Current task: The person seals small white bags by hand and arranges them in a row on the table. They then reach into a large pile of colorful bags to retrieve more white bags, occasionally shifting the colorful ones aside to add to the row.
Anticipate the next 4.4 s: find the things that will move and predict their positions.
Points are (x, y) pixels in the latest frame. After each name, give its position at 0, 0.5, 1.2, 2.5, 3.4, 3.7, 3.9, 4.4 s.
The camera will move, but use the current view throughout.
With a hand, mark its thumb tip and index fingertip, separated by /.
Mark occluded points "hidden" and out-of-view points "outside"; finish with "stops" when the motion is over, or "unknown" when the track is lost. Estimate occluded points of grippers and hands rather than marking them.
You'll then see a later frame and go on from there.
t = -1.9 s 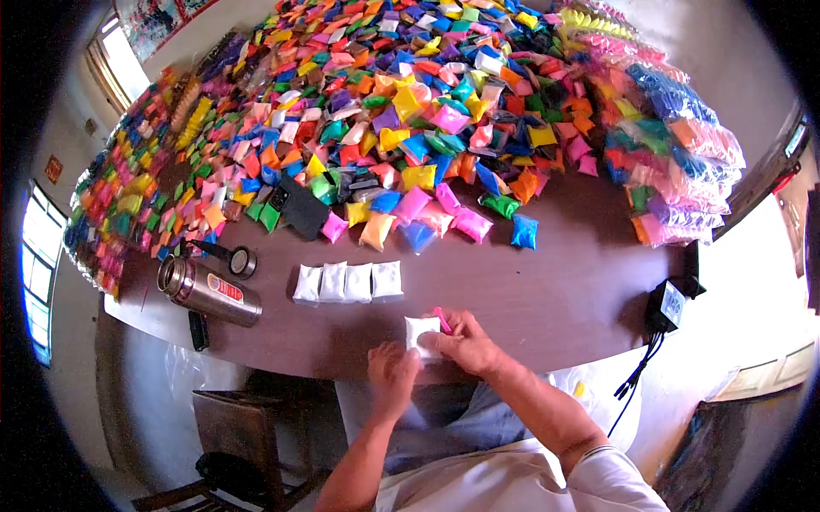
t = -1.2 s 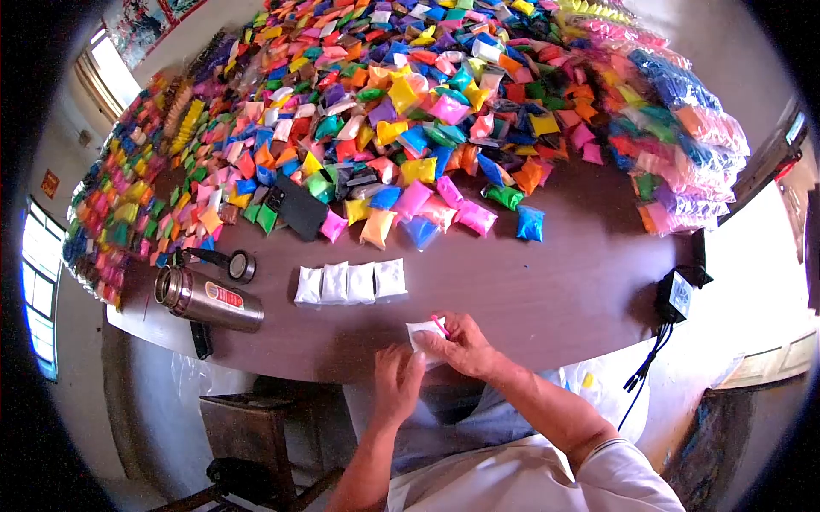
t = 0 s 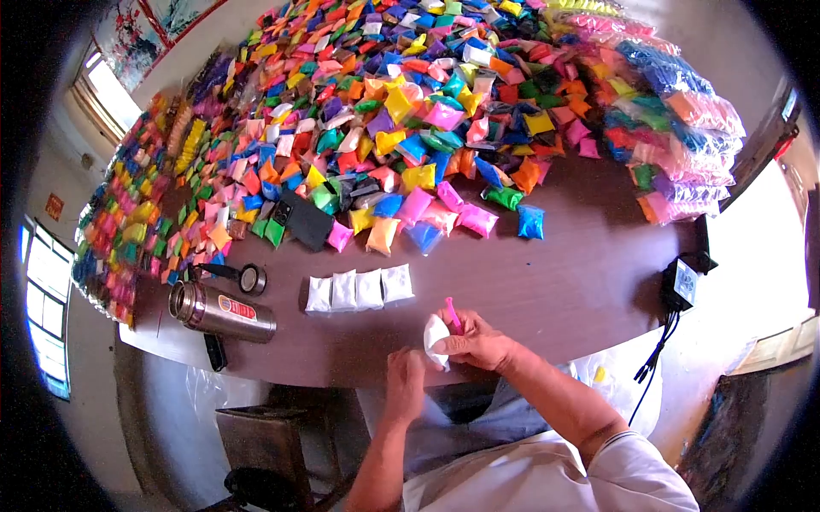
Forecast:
thin pink tool: (452, 314) (447, 324) (447, 325) (445, 325) (448, 331) (441, 329) (450, 335) (447, 334)
left hand: (414, 354)/(433, 365) (415, 358)/(432, 360) (414, 358)/(425, 364) (408, 360)/(426, 372) (428, 369)/(433, 365) (419, 364)/(430, 364) (428, 370)/(431, 369) (416, 363)/(425, 363)
right hand: (438, 348)/(425, 335) (424, 352)/(426, 350) (426, 343)/(419, 343) (429, 357)/(422, 344) (428, 356)/(426, 354) (426, 341)/(423, 347) (431, 341)/(425, 349) (429, 347)/(427, 357)

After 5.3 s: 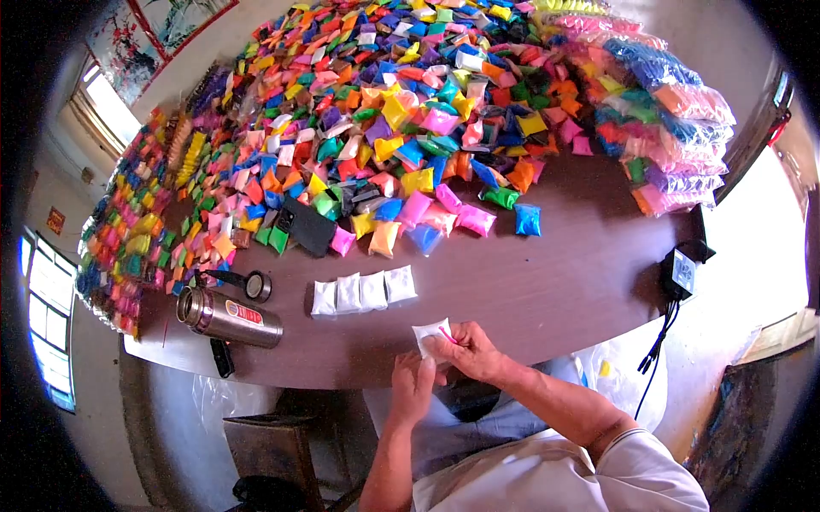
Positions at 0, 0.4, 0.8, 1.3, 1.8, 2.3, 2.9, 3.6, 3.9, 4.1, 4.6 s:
small white bag: (433, 339) (434, 332) (438, 277) (426, 279) stops
thin pink tool: (448, 337) (453, 331) (443, 304) (431, 272) (451, 256) (472, 146) hidden hidden hidden hidden hidden
left hand: (426, 360)/(442, 363) (425, 358)/(435, 366) (429, 361)/(436, 380) (434, 361)/(439, 379) (435, 362)/(440, 378) (445, 347)/(440, 363) (449, 353)/(444, 363) (450, 342)/(444, 359) (454, 339)/(449, 356) (449, 344)/(440, 362) (447, 346)/(439, 365)
right hand: (432, 341)/(430, 357) (436, 327)/(431, 334) (433, 273)/(447, 256) (429, 275)/(436, 267) (443, 262)/(447, 260) (475, 149)/(472, 141) (439, 147)/(442, 128) (554, 161)/(554, 147) (495, 189)/(494, 172) (454, 207)/(450, 181) (564, 173)/(554, 150)

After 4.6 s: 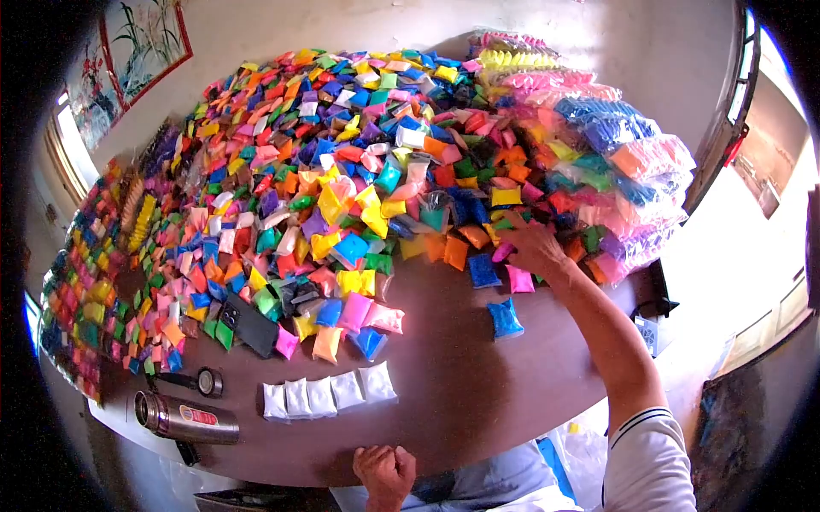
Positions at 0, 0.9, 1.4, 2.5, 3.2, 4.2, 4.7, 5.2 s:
small white bag: hidden (425, 223) (413, 392) (402, 447) (403, 448) (391, 445) stops
thin pink tool: hidden (440, 212) (442, 371) (421, 436) (420, 437) (409, 434) (411, 434) (407, 443)
left hand: (400, 451)/(395, 468) (397, 452)/(393, 468) (399, 460)/(396, 459) (398, 461)/(393, 460) (394, 461)/(394, 458) (386, 460)/(395, 454) stops
right hand: (512, 259)/(501, 235) (432, 223)/(438, 217) (427, 379)/(433, 386) (404, 452)/(397, 446) (399, 448)/(394, 450) (392, 449)/(389, 441) (390, 449)/(387, 451) (389, 452)/(388, 459)

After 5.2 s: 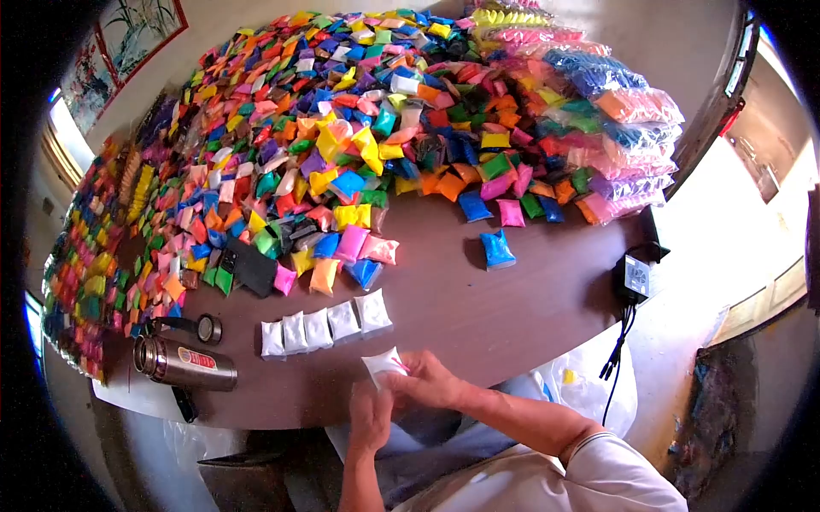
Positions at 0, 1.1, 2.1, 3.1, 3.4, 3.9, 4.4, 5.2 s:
small white bag: (383, 367) (384, 367) (385, 367) (386, 368) (388, 366) (395, 367) (393, 373) (397, 378)
thin pink tool: (401, 366) (448, 302) (488, 308) (498, 334) (501, 342) (403, 355) (406, 371) (413, 366)
left hand: (383, 387)/(388, 380) (385, 387)/(394, 398) (385, 386)/(391, 393) (385, 387)/(396, 399) (388, 386)/(397, 397) (396, 390)/(398, 391) (402, 396)/(399, 397) (383, 391)/(398, 390)
right hand: (383, 374)/(383, 385) (450, 301)/(452, 294) (496, 304)/(494, 296) (536, 346)/(540, 343) (495, 350)/(493, 343) (387, 371)/(384, 377) (388, 378)/(389, 388) (396, 379)/(392, 374)

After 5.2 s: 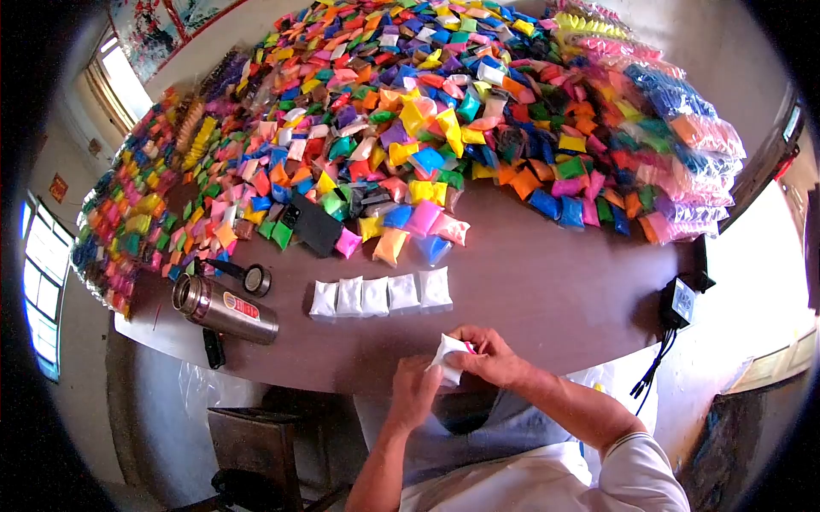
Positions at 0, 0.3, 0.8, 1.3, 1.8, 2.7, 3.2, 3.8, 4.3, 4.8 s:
small white bag: (448, 357) (446, 353) (452, 344) (469, 277) (456, 285) stops
small white bag: hidden hidden hidden hidden hidden hidden hidden (496, 175) (449, 359) (456, 368)
thin pink tool: (469, 347) (470, 341) (470, 332) (470, 256) hidden hidden hidden (533, 163) (477, 364) (472, 348)
left hand: (437, 367)/(448, 369) (431, 364)/(443, 363) (439, 365)/(446, 380) (447, 371)/(445, 379) (449, 371)/(447, 378) (451, 376)/(447, 377) (451, 375)/(448, 376) (452, 373)/(448, 375) (441, 368)/(443, 371) (445, 371)/(441, 373)
right hand: (450, 357)/(446, 352) (451, 349)/(446, 351) (449, 348)/(449, 338) (467, 278)/(473, 249) (458, 289)/(460, 268) (460, 165)/(464, 159) (460, 166)/(462, 161) (513, 173)/(513, 166) (459, 376)/(456, 367) (457, 359)/(459, 352)

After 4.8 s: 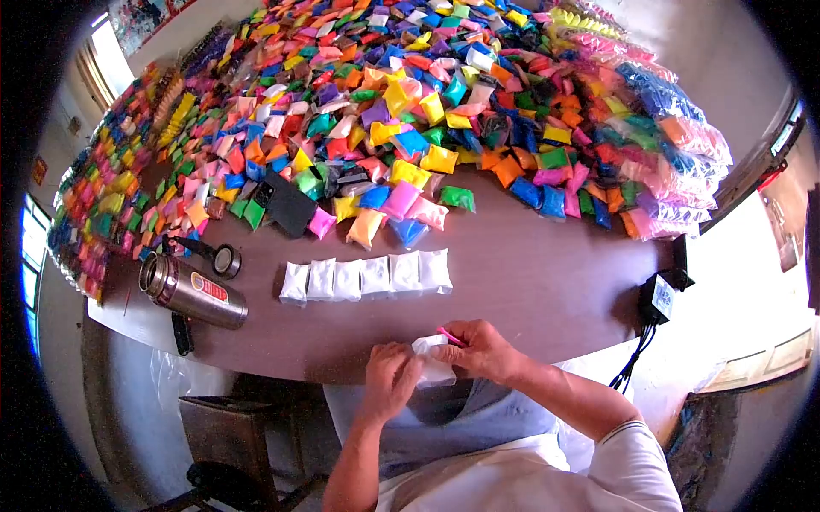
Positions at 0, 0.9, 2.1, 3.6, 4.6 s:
small white bag: (433, 357) (427, 342) (428, 344) (423, 337) (425, 337)
thin pink tool: (450, 337) (451, 335) (456, 320) (441, 344) (440, 338)
left hand: (422, 360)/(417, 362) (416, 359)/(416, 355) (418, 353)/(420, 363) (400, 352)/(413, 352) (406, 353)/(416, 356)
right hand: (435, 347)/(436, 341) (432, 344)/(423, 344) (439, 341)/(428, 326) (422, 353)/(416, 358) (420, 345)/(415, 354)

